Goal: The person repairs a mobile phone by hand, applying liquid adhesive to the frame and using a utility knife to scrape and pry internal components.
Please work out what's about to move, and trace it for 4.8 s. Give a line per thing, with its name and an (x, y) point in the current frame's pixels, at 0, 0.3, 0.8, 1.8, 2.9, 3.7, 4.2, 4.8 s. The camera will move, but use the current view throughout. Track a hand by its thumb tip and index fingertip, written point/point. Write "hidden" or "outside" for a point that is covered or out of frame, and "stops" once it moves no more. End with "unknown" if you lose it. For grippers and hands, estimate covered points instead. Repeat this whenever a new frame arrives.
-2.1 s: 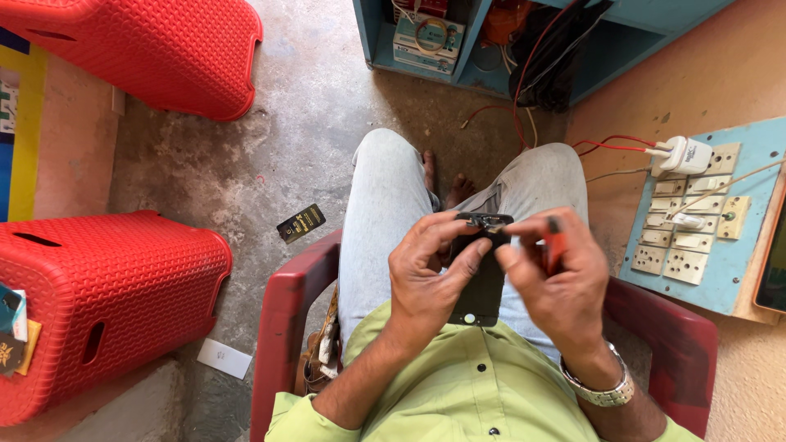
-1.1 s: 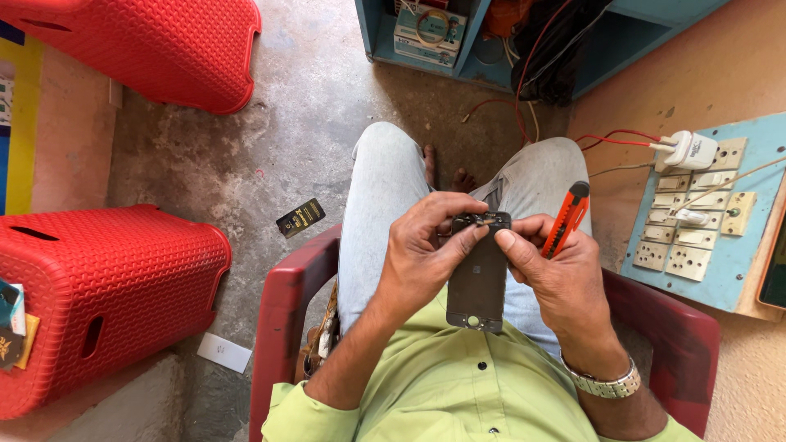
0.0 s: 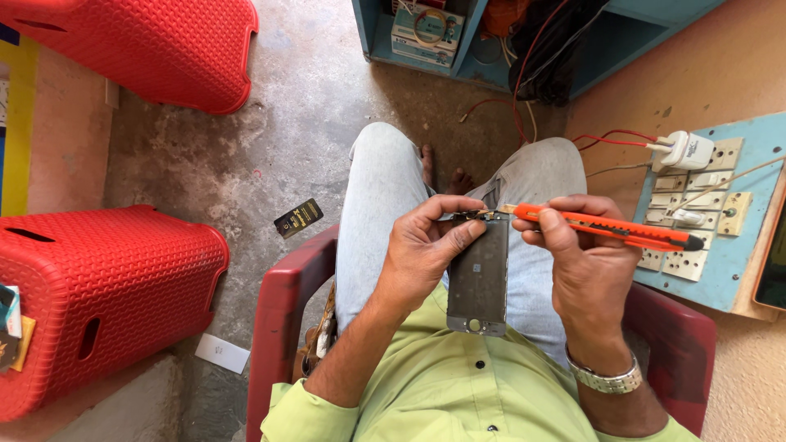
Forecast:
black phone screen panel: (478, 274) (478, 272) (479, 274) (477, 273) (473, 271) (469, 278) (467, 274) (472, 255)
orange utility knife: (599, 226) (591, 238) (576, 259) (575, 247) (587, 249) (596, 230) (588, 233) (588, 200)
right hand: (550, 212)/(556, 201) (539, 220)/(550, 209) (523, 230)/(541, 220) (535, 225)/(541, 219) (537, 230)/(548, 215) (544, 228)/(540, 210) (533, 229)/(530, 212) (546, 196)/(539, 185)

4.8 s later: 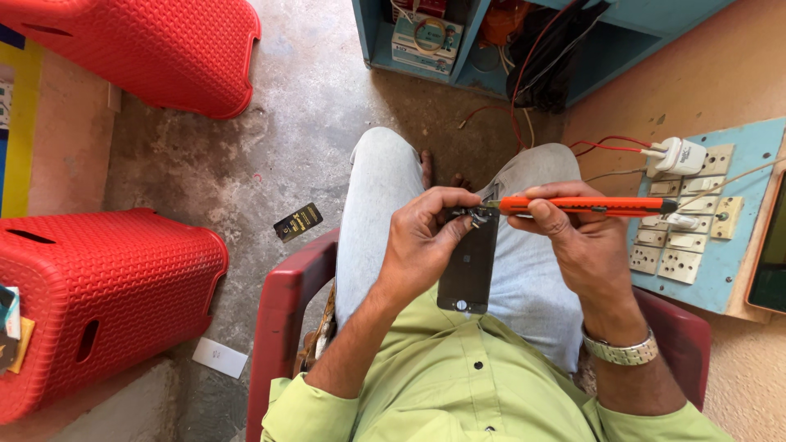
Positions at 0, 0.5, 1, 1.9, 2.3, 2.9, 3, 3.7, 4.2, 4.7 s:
black phone screen panel: (468, 260) (512, 202) (518, 206) stops
orange utility knife: (581, 206) (606, 187) (602, 195) (592, 204) (594, 200) (599, 196) (598, 198) (594, 203) stops
small flex cable component: (474, 215) (513, 161) (515, 164) stops
left hand: (469, 219)/(473, 202) (512, 166)/(516, 149) (517, 171)/(519, 155) stops
right hand: (540, 203)/(533, 192) (580, 165)/(580, 155) (572, 173)/(572, 163) (559, 178)/(567, 169) (563, 175)/(566, 167) (573, 175)/(573, 165) (572, 175)/(572, 166) (562, 179)/(567, 169) stops

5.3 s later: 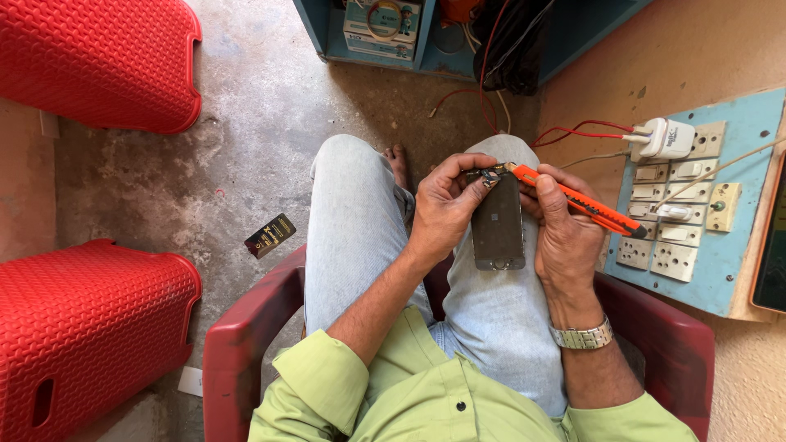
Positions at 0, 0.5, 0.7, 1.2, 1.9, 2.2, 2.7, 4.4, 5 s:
black phone screen panel: (497, 220) (497, 221) (496, 221) (492, 229) (498, 236) (497, 234) (481, 218) (463, 198) (465, 205)
orange utility knife: (577, 200) (576, 199) (574, 201) (591, 214) (589, 226) (598, 231) (726, 83) hidden hidden
yellow squeeze bottle with black nozzle: hidden hidden hidden hidden hidden hidden hidden outside (540, 185)
left hand: (489, 181)/(491, 162) (488, 182)/(490, 163) (488, 182)/(491, 164) (486, 188)/(490, 169) (496, 191)/(500, 174) (495, 185)/(500, 171) (476, 179)/(477, 167) (451, 166)/(452, 154) (459, 162)/(459, 148)
right hand: (548, 183)/(546, 169) (549, 181)/(547, 167) (547, 182)/(545, 167) (564, 190)/(561, 170) (546, 198)/(556, 180) (553, 199)/(558, 185) (663, 95)/(636, 104) outside (524, 204)/(543, 157)

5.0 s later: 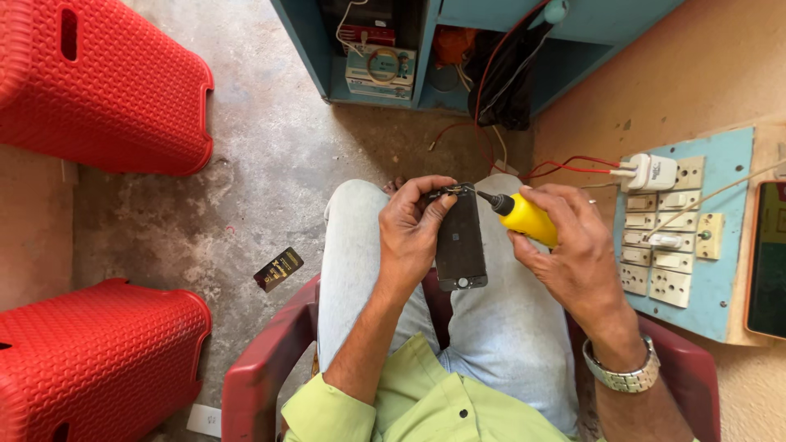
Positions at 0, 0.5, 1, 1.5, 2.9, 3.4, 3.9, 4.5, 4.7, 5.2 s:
black phone screen panel: (458, 237) (452, 238) (451, 238) (449, 238) (439, 225) (435, 214) (433, 224) (479, 247) (483, 251) (479, 254)
yellow squeeze bottle with black nozzle: (528, 217) (530, 211) (528, 209) (524, 204) outside hidden hidden hidden hidden hidden
left hand: (451, 197)/(450, 184) (444, 196)/(443, 185) (446, 197)/(444, 187) (442, 196)/(442, 184) (429, 187)/(428, 178) (430, 199)/(429, 187) (423, 199)/(428, 185) (472, 208)/(472, 194) (474, 213)/(475, 198) (472, 215)/(473, 195)
right hand: (514, 235)/(528, 192) (522, 232)/(522, 184) (520, 229)/(514, 184) (519, 227)/(505, 181) outside unknown

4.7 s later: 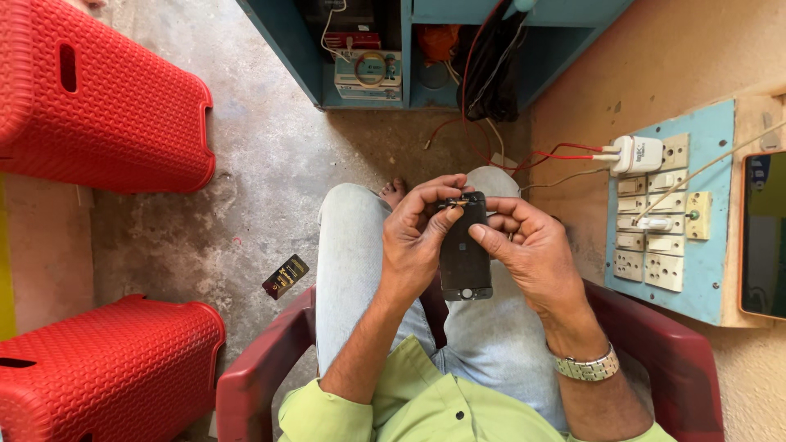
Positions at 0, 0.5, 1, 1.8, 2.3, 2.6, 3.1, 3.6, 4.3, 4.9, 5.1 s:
black phone screen panel: (464, 247) (461, 249) (462, 252) (494, 253) stops
small flex cable component: (453, 203) (454, 202) (454, 193) (462, 241) (481, 258) (487, 254) (492, 252) (495, 249) (484, 249) stops
left hand: (456, 210)/(456, 195) (453, 211)/(452, 191) (452, 205)/(453, 185) (465, 252)/(461, 235) (480, 266)/(481, 251) (485, 261)/(485, 244) (489, 262)/(487, 244) (493, 262)/(486, 240) (492, 264)/(484, 239) (412, 228)/(413, 219) (408, 220)/(411, 212)
right hand: (479, 230)/(476, 205) (472, 235)/(471, 209) (474, 236)/(470, 212) (505, 241)/(514, 236) (531, 226)/(532, 217) (528, 240)/(522, 232) (511, 254)/(507, 240) (503, 263)/(503, 235) (507, 260)/(507, 236) (520, 245)/(522, 224) (530, 242)/(534, 223)

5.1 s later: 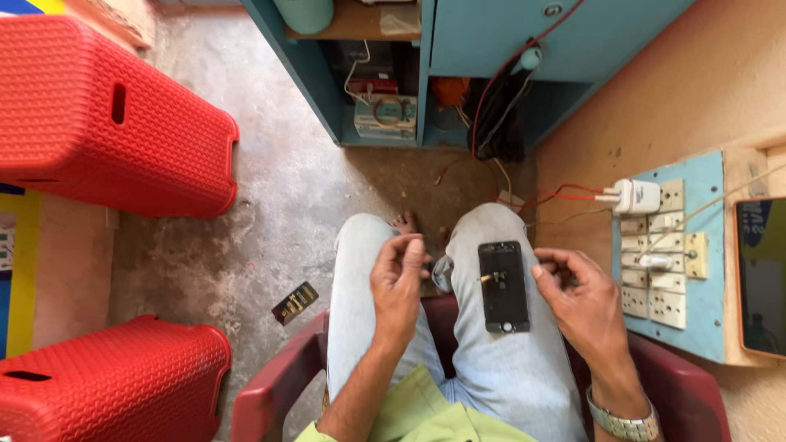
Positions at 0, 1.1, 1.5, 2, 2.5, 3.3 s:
phone screen with tan backing: hidden outside outside outside outside (312, 176)
left hand: (418, 245)/(421, 237) outside outside outside outside (304, 170)/(309, 155)
right hand: (536, 270)/(540, 253) (553, 255)/(552, 241) (560, 256)/(560, 240) (560, 253)/(561, 239) (579, 232)/(580, 217) outside

